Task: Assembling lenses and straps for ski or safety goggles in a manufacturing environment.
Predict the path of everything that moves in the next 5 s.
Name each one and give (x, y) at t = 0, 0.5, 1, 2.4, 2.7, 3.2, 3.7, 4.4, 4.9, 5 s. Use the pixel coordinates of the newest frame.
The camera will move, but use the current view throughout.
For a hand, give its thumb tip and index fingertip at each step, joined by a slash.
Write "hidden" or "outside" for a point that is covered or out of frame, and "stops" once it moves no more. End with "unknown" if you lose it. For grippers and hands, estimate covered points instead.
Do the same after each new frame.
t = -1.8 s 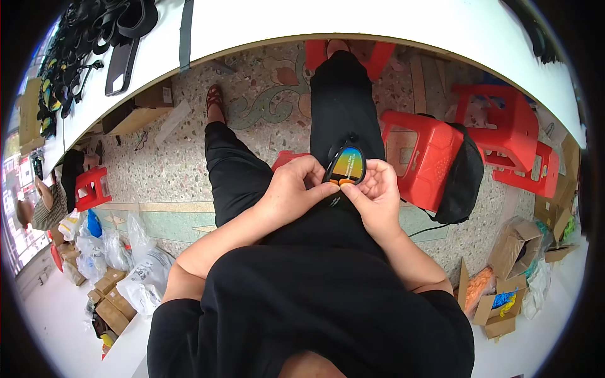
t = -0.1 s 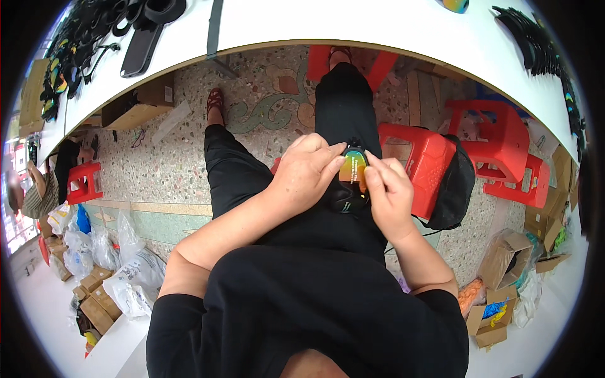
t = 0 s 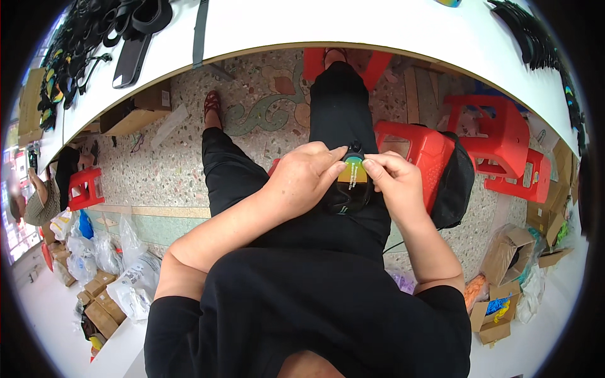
black goggles with mirrored lens: (352, 181) (357, 187) (359, 189) (345, 180) (323, 195) (323, 196) (326, 198) (328, 206) (324, 201) (323, 204)
left hand: (339, 166)/(343, 150) (357, 168)/(353, 167) (363, 176)/(355, 174) (335, 188)/(325, 173) (312, 208)/(309, 176) (323, 202)/(312, 178) (329, 208)/(311, 185) (332, 232)/(317, 187) (312, 224)/(311, 209) (312, 226)/(309, 211)
right hand: (365, 164)/(363, 158) (368, 178)/(369, 170) (365, 186)/(365, 173) (343, 179)/(349, 147) (320, 193)/(310, 167) (334, 217)/(338, 195) (338, 215)/(342, 203) (336, 223)/(339, 191) (335, 215)/(337, 195) (333, 217)/(335, 197)

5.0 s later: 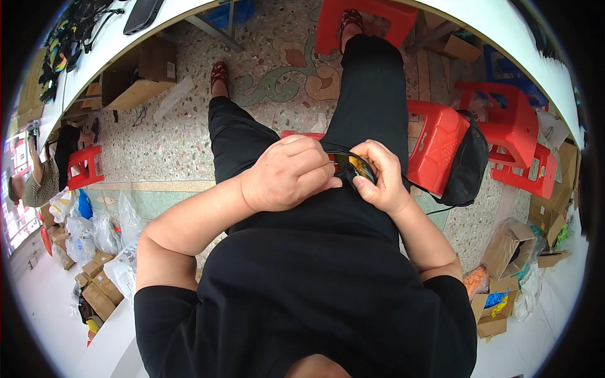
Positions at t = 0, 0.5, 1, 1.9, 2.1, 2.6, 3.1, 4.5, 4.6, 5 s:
left hand: (332, 186)/(331, 167) (330, 179)/(323, 136) (337, 183)/(338, 134) (345, 183)/(342, 134) (343, 186)/(341, 136) (339, 183)/(336, 166) (335, 178)/(337, 142) (336, 180)/(331, 127) (329, 189)/(331, 137) (330, 195)/(330, 147)
right hand: (354, 179)/(356, 158) (352, 179)/(362, 146) (349, 175)/(357, 139) (353, 185)/(366, 139) (355, 182)/(362, 146) (352, 179)/(357, 156) (344, 179)/(363, 141) (352, 189)/(354, 140) (355, 194)/(355, 144) (347, 197)/(349, 155)

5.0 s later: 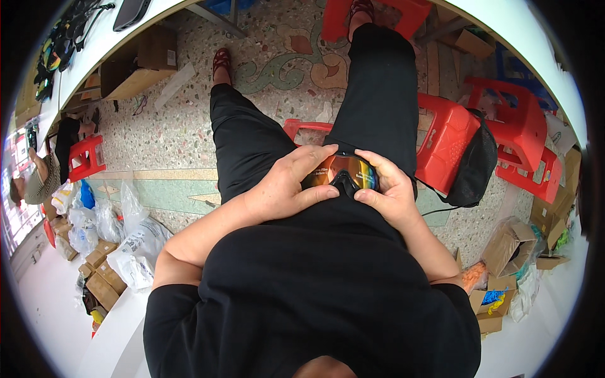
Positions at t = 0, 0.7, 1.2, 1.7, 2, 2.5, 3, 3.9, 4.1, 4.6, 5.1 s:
black goggles with mirrored lens: (343, 171) (347, 156) (341, 148) (546, 52) hidden hidden hidden hidden hidden hidden hidden
rainbow mirrored goggle lens: hidden hidden hidden hidden hidden hidden hidden hidden hidden (407, 130) (367, 180)
black flexible goggle frame: hidden hidden hidden hidden hidden hidden hidden hidden hidden (343, 57) (324, 147)
left hand: (335, 197)/(336, 147) (336, 167)/(336, 137) (332, 147)/(315, 123) (319, 139)/(318, 124) (321, 136)/(320, 124) (325, 137)/(323, 128) (326, 140)/(325, 130) unknown
right hand: (351, 198)/(355, 154) (349, 166)/(358, 138) (363, 168)/(371, 144) (551, 85)/(554, 87) unknown

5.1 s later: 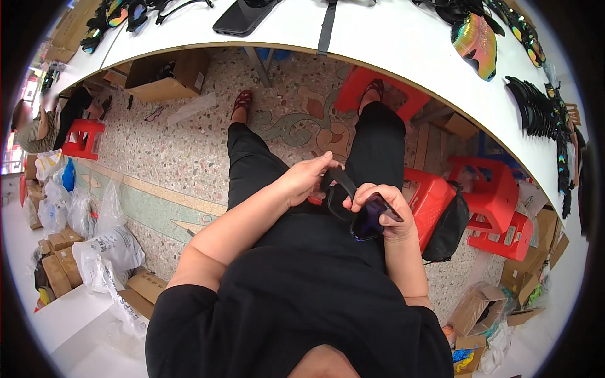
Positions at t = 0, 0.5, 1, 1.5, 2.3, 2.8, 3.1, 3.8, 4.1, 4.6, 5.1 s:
rainbow mirrored goggle lens: (376, 215) (378, 207) (351, 174) (353, 172) (356, 177) (347, 185) (346, 185) (343, 187) (342, 194) (341, 196) (339, 189)
black flexible goggle frame: (339, 192) (341, 169) (335, 160) (337, 166) (345, 171) (333, 180) (331, 181) (335, 186) (339, 197) (339, 199) (338, 193)
left hand: (326, 150)/(338, 168) (316, 129)/(326, 139) (329, 140)/(333, 145) (331, 144)/(334, 150) (335, 167)/(346, 156) (335, 207)/(355, 166) (337, 210)/(359, 163) (336, 211)/(355, 171) (328, 219)/(347, 174) (327, 225)/(345, 177) (329, 215)/(342, 170)
right hand: (383, 223)/(358, 203) (385, 213)/(364, 195) (355, 189)/(365, 169) (355, 189)/(368, 170) (354, 194)/(369, 173) (351, 198)/(364, 176) (349, 198)/(362, 180) (350, 200)/(361, 182) (362, 199)/(373, 172) (360, 201)/(356, 185) (351, 208)/(358, 179)

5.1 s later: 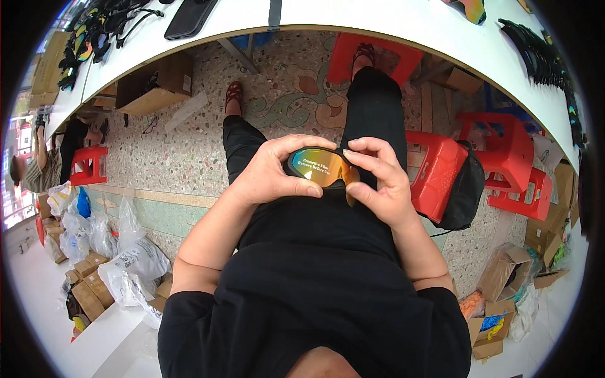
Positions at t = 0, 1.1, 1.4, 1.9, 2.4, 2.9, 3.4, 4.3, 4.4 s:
rainbow mirrored goggle lens: (328, 169) (329, 171) (333, 169) (335, 178) (323, 172) (324, 166) (329, 161) (325, 144) (325, 144)
black flexible goggle frame: (328, 174) (333, 180) (337, 179) (336, 184) (322, 175) (321, 171) (327, 170) (325, 154) (325, 154)
left hand: (321, 199)/(329, 147) (323, 202)/(328, 151) (327, 202)/(329, 149) (331, 204)/(329, 156) (316, 187)/(312, 150) (313, 173)/(306, 145) (316, 164)/(309, 144) (323, 159)/(299, 132) (323, 158)/(299, 132)
right hand: (345, 188)/(347, 155) (339, 204)/(345, 157) (344, 203)/(347, 156) (368, 203)/(343, 156) (386, 187)/(355, 162) (383, 175)/(354, 157) (395, 175)/(364, 158) (360, 191)/(362, 136) (350, 200)/(360, 137)

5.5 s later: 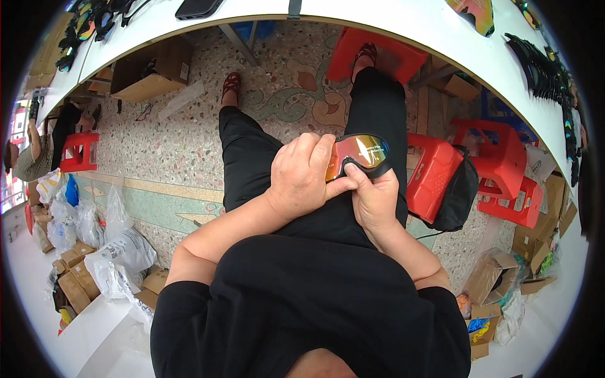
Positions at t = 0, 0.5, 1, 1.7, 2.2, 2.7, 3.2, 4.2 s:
rainbow mirrored goggle lens: (353, 152) (352, 153) (338, 156) (345, 168) (345, 167) (347, 140) (335, 131) (307, 126)
black flexible goggle frame: (353, 161) (352, 159) (340, 167) (342, 175) (342, 173) (340, 148) (325, 134) (302, 130)
left hand: (354, 184)/(329, 136) (355, 185)/(331, 138) (330, 166)/(323, 141) (338, 188)/(331, 149) (339, 167)/(337, 144) (299, 116)/(310, 111) (340, 134)/(344, 120) (325, 143)/(328, 133)
right hand: (350, 168)/(352, 149) (348, 163)/(347, 153) (356, 195)/(374, 156) (344, 182)/(351, 148) (332, 188)/(354, 152) (352, 159)/(364, 139) (333, 153)/(353, 129) outside

